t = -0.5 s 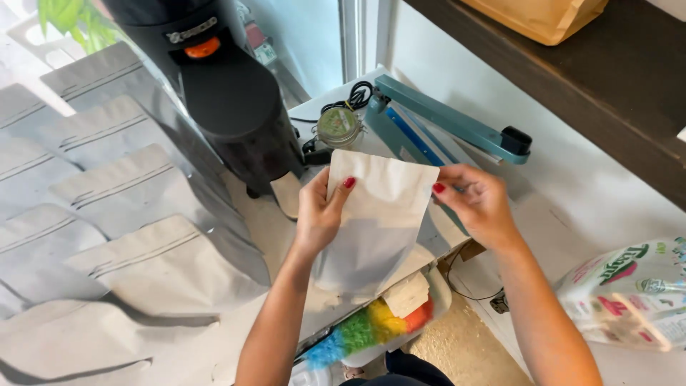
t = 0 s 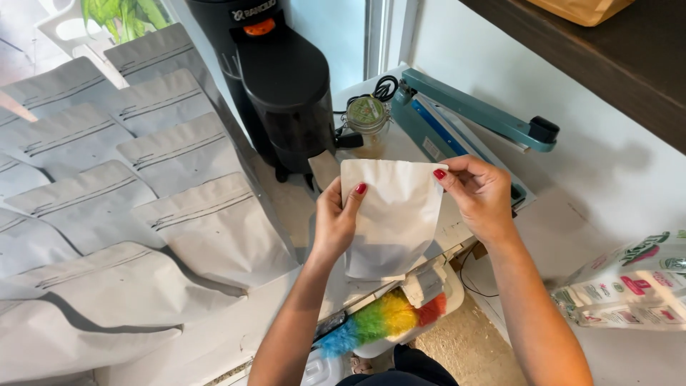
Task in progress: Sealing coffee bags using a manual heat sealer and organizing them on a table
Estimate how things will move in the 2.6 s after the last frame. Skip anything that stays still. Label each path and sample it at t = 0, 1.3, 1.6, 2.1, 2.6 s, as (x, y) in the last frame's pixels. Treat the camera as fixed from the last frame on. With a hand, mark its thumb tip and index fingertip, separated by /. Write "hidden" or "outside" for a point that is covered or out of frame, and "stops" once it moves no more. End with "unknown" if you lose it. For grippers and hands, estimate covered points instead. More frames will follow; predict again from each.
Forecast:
white coffee bag: (390, 219) (378, 242) (351, 242) (365, 274) (248, 382)
left hand: (365, 182)/(366, 187) (437, 271)/(364, 237) (350, 256)/(367, 279) (333, 259)/(347, 277) outside
right hand: (435, 171)/(436, 169) (410, 236)/(412, 225) (365, 289)/(357, 266) (357, 254)/(346, 225) (227, 338)/(261, 341)

